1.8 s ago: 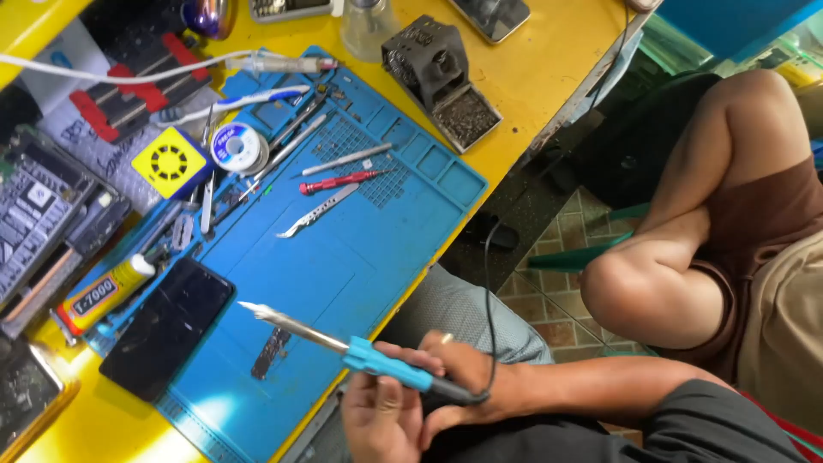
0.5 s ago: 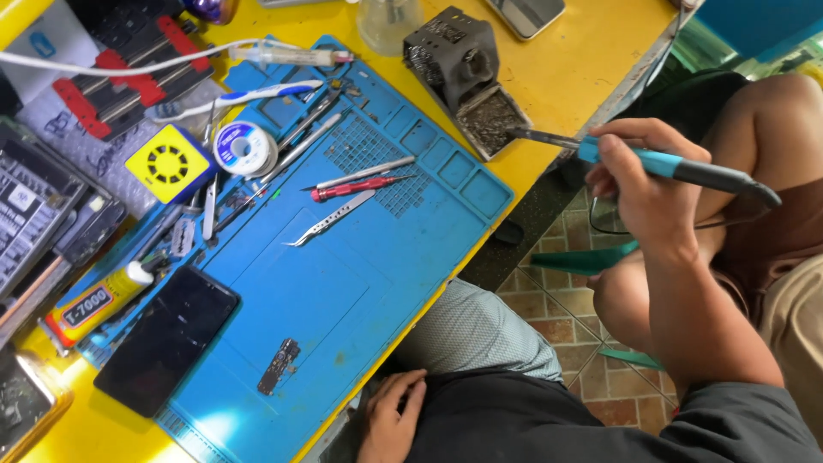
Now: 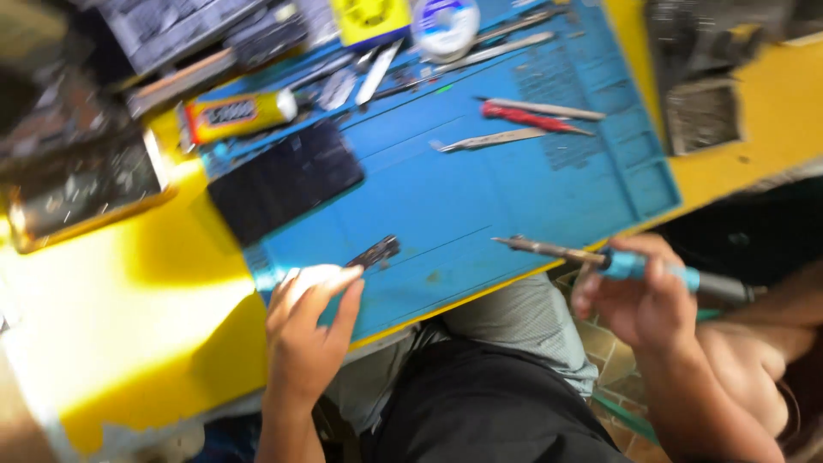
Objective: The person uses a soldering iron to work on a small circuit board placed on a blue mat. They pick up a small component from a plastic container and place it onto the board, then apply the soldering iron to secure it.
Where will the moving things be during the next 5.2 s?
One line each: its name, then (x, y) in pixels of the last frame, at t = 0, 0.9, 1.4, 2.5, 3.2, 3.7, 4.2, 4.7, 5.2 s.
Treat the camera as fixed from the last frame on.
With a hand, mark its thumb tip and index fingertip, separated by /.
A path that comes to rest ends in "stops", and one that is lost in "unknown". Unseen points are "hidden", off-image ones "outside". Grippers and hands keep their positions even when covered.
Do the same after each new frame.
blue-handled soldering iron: (620, 264) (486, 298) (522, 289) (469, 310) (552, 258) (634, 284) (605, 312) (517, 308) (530, 293)
flux syringe with purple tip: outside outside outside outside outside outside (426, 79) (263, 228) (324, 231)
left hand: (357, 282)/(358, 276) (346, 259)/(337, 255) (342, 262)/(340, 258) (348, 255)/(346, 245) (335, 241)/(337, 239) outside unknown
right hand: (653, 268)/(622, 245) (499, 319)/(482, 306) (545, 304)/(523, 290) (478, 340)/(461, 326) (567, 307)/(548, 263) (651, 321)/(637, 286) (631, 356)/(598, 324) (536, 341)/(519, 323) (552, 331)/(532, 306)

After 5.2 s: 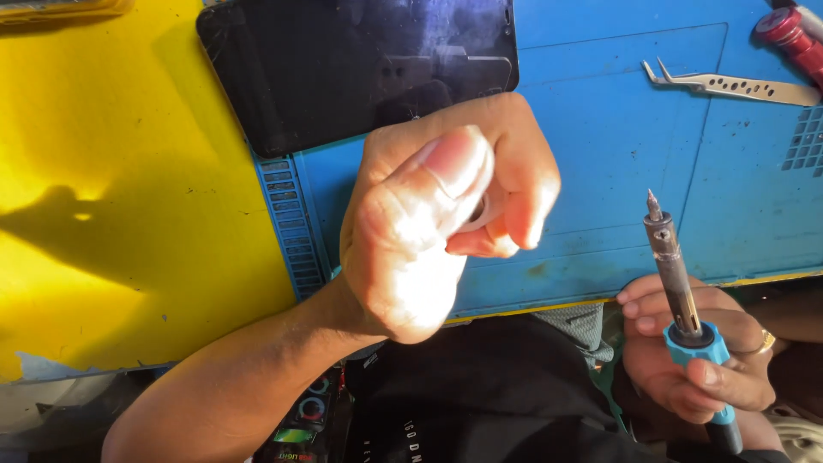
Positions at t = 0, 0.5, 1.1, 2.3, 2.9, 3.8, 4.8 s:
blue-handled soldering iron: (694, 345) (691, 343) (690, 344) (692, 343) (693, 343) (721, 346) outside
small black circuit board: (509, 239) (509, 239) (509, 239) (509, 239) (509, 239) (509, 239) (483, 238)
flux syringe with purple tip: (478, 212) hidden hidden hidden hidden (649, 49) (674, 48)
left hand: (459, 146)/(524, 238) (481, 164)/(508, 255) (479, 165)/(508, 257) (483, 175)/(509, 264) (485, 198)/(502, 279) (731, 83)/(717, 75) (481, 251)/(476, 240)
right hand: (718, 410)/(698, 368) (715, 408)/(697, 367) (714, 409)/(693, 368) (718, 408)/(694, 367) (720, 408)/(697, 368) (751, 404)/(779, 357) outside

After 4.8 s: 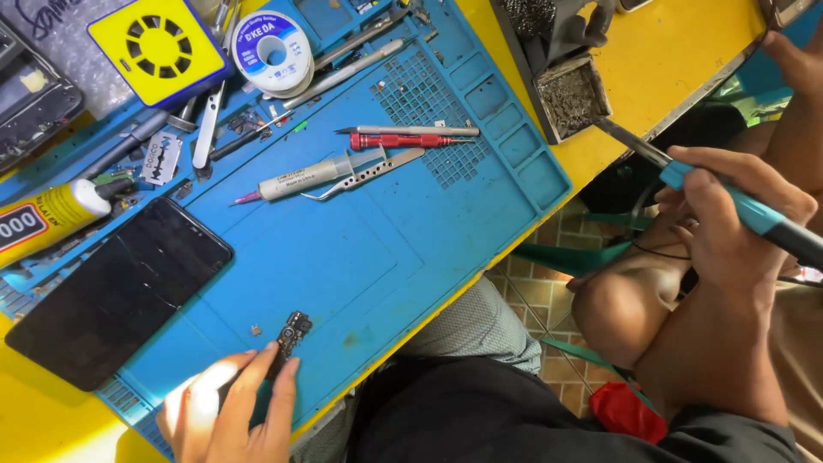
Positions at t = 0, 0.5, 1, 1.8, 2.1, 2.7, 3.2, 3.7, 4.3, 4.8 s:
blue-handled soldering iron: (707, 190) (536, 279) (391, 375) (402, 373) stops
small black circuit board: (288, 340) (273, 344) (265, 341) stops
left hand: (291, 349)/(272, 347) (258, 369)/(241, 364) (240, 364)/(223, 371) (237, 362)/(226, 370) stops
right hand: (692, 163)/(677, 149) (569, 301)/(545, 260) (408, 404)/(389, 390) (417, 410)/(395, 391) (417, 412)/(396, 392) (414, 408)/(393, 394) (414, 414)/(393, 395) stops

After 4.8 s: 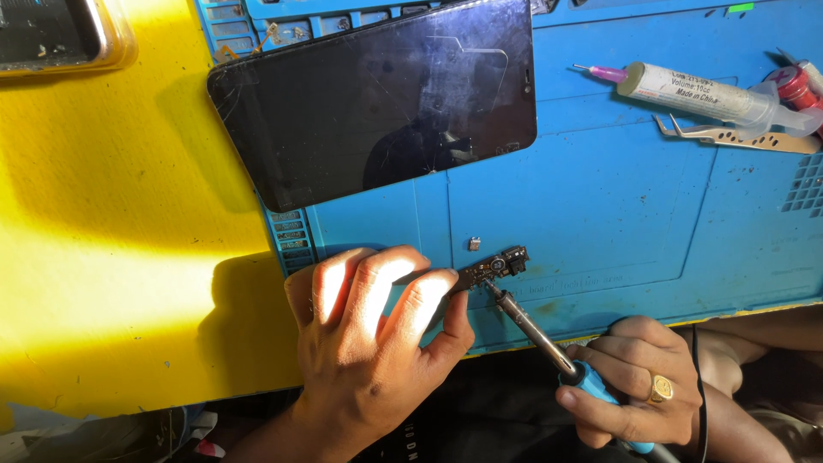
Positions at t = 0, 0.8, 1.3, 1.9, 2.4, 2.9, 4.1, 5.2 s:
blue-handled soldering iron: (583, 377) (584, 377) (586, 379) (584, 380) (588, 382) (598, 389) (594, 388) (601, 389)
left hand: (455, 279)/(446, 282) (458, 280)/(445, 281) (455, 279)/(447, 281) (454, 277)/(448, 281) (454, 277)/(449, 282) (437, 266)/(457, 278) (441, 259)/(458, 269) (441, 261)/(457, 270)
right hand: (588, 435)/(565, 394) (590, 435)/(566, 394) (592, 438)/(567, 396) (592, 435)/(567, 396) (598, 439)/(571, 399) (599, 427)/(577, 405) (595, 423)/(571, 400) (608, 422)/(579, 401)

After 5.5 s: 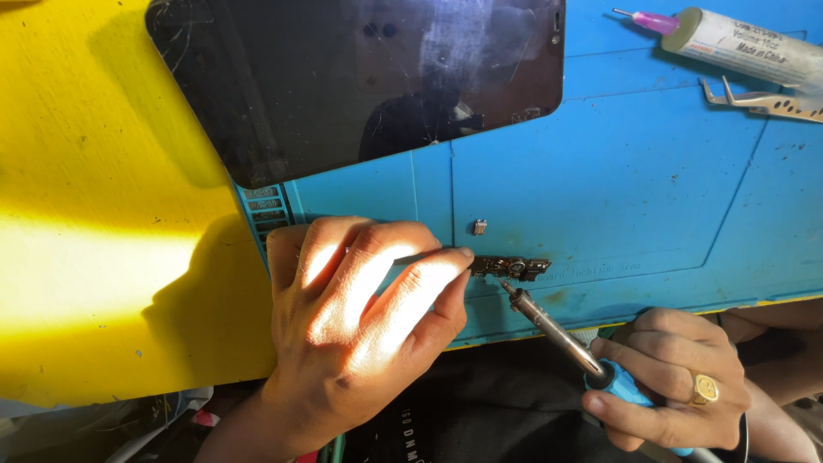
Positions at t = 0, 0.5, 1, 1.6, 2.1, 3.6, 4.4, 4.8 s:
blue-handled soldering iron: (611, 381) (609, 379) (609, 377) (674, 390) outside (609, 379) (640, 393) (657, 363)
small black circuit board: (507, 268) (507, 267) (506, 264) (513, 266) (485, 259) (506, 264) (494, 289) (492, 301)
left hand: (440, 245)/(462, 260) (439, 246)/(459, 268) (438, 244)/(459, 267) (453, 251)/(467, 266) (442, 251)/(446, 254) (460, 261)/(455, 269) (450, 290)/(442, 290) (454, 309)/(442, 296)
right hand: (620, 433)/(590, 395) (614, 430)/(586, 391) (615, 426)/(586, 390) (714, 450)/(665, 402) outside (609, 416)/(581, 389) (639, 422)/(617, 399) (658, 389)/(655, 340)

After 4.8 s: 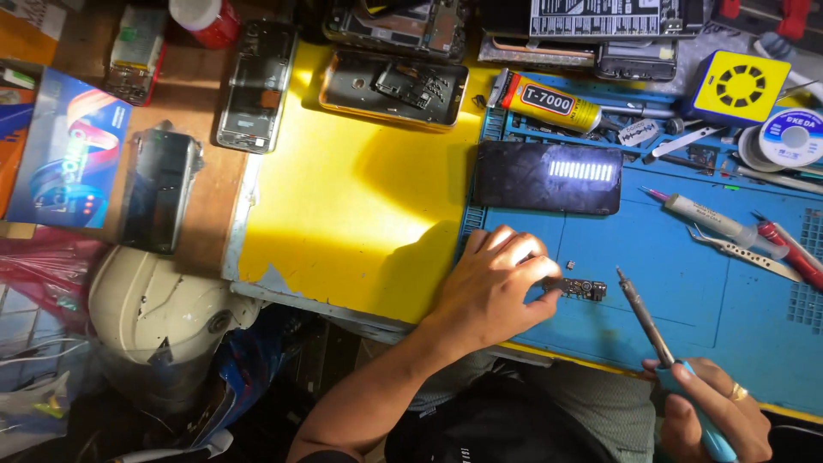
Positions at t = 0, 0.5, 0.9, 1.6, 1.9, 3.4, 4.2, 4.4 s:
blue-handled soldering iron: (676, 376) (700, 376) (689, 377) (670, 404) (656, 392) (649, 395) (643, 400) (644, 401)
small black circuit board: (577, 288) (576, 296) (578, 297) (580, 284) (582, 278) (581, 273) stops
left hand: (555, 291)/(551, 281) (554, 296)/(553, 289) (552, 297)/(553, 290) (559, 286)/(557, 279) (560, 276)/(560, 272) stops
right hand: (678, 393)/(674, 362) (716, 396)/(707, 357) (703, 396)/(697, 356) (673, 420)/(658, 399) (659, 422)/(638, 397) (655, 414)/(634, 403) (649, 426)/(629, 406) (647, 428)/(629, 405)

